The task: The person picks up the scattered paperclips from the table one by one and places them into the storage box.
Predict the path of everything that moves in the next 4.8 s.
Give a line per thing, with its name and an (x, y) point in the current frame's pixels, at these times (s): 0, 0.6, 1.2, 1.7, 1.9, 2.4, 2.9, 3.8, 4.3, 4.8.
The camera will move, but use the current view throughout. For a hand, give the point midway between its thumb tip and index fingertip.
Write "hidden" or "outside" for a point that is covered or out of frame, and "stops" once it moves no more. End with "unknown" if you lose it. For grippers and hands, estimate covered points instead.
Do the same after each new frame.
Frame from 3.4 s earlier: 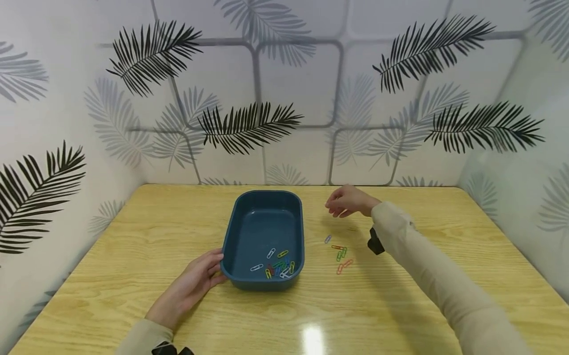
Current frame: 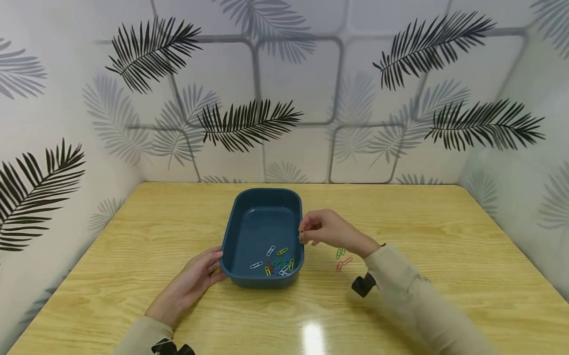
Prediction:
yellow paperclip: (300, 237) (270, 250) (262, 249) (247, 270) stops
right hand: (301, 230) (275, 245) (264, 241) (264, 236) (265, 229) (289, 208) (314, 214) (340, 242) stops

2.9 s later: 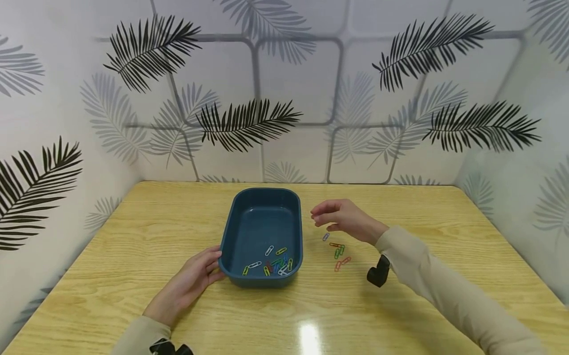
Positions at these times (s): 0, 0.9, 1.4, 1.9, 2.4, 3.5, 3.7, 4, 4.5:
green paperclip: (341, 249) (341, 249) hidden hidden hidden (317, 241) (315, 229) (309, 237) (297, 235)
right hand: (313, 215) (338, 242) (339, 243) (338, 245) (335, 244) (317, 236) (314, 226) (309, 231) (298, 228)

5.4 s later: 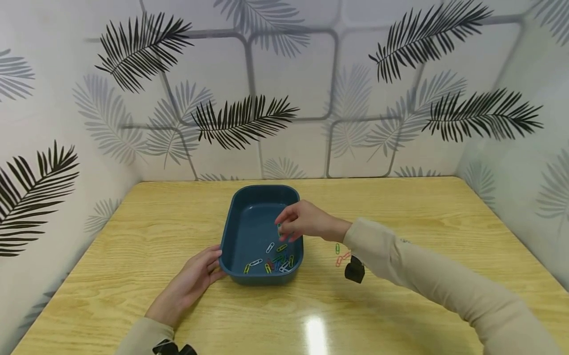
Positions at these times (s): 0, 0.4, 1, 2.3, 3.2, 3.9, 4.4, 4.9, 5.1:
pink paperclip: (346, 255) (346, 255) (346, 255) (346, 255) (342, 252) (331, 229) (331, 227) (318, 220) (307, 219)

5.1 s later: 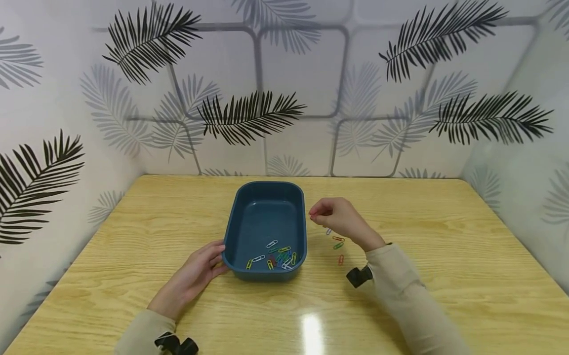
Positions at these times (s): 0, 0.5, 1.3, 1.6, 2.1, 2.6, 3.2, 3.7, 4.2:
pink paperclip: (311, 218) (293, 222) (286, 217) (286, 216) (285, 218) (291, 245) stops
right hand: (312, 215) (295, 221) (290, 214) (290, 211) (286, 213) (284, 216) (307, 207) (331, 216) (334, 231)

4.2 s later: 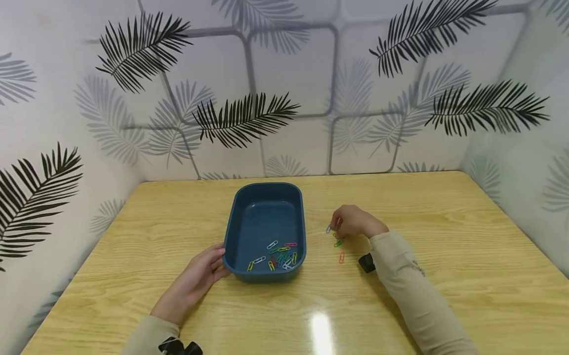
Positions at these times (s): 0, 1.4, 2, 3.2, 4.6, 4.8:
red paperclip: hidden (325, 230) (302, 239) (293, 245) hidden hidden
right hand: (333, 229) (323, 222) (305, 226) (298, 231) (334, 235) (336, 241)

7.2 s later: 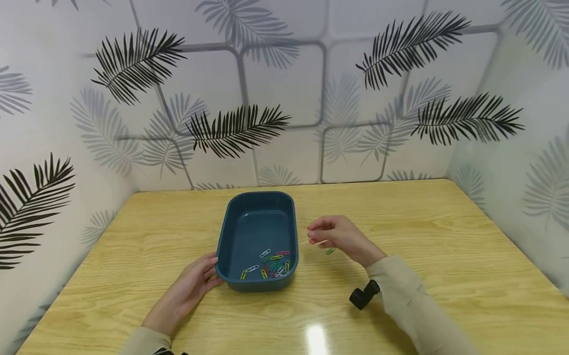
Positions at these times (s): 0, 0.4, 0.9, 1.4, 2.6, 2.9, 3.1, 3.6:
pink paperclip: (312, 242) (299, 237) (281, 239) (281, 236) (272, 269) stops
right hand: (309, 228) (299, 224) (282, 226) (283, 225) (304, 217) (312, 215) (313, 218) (321, 232)

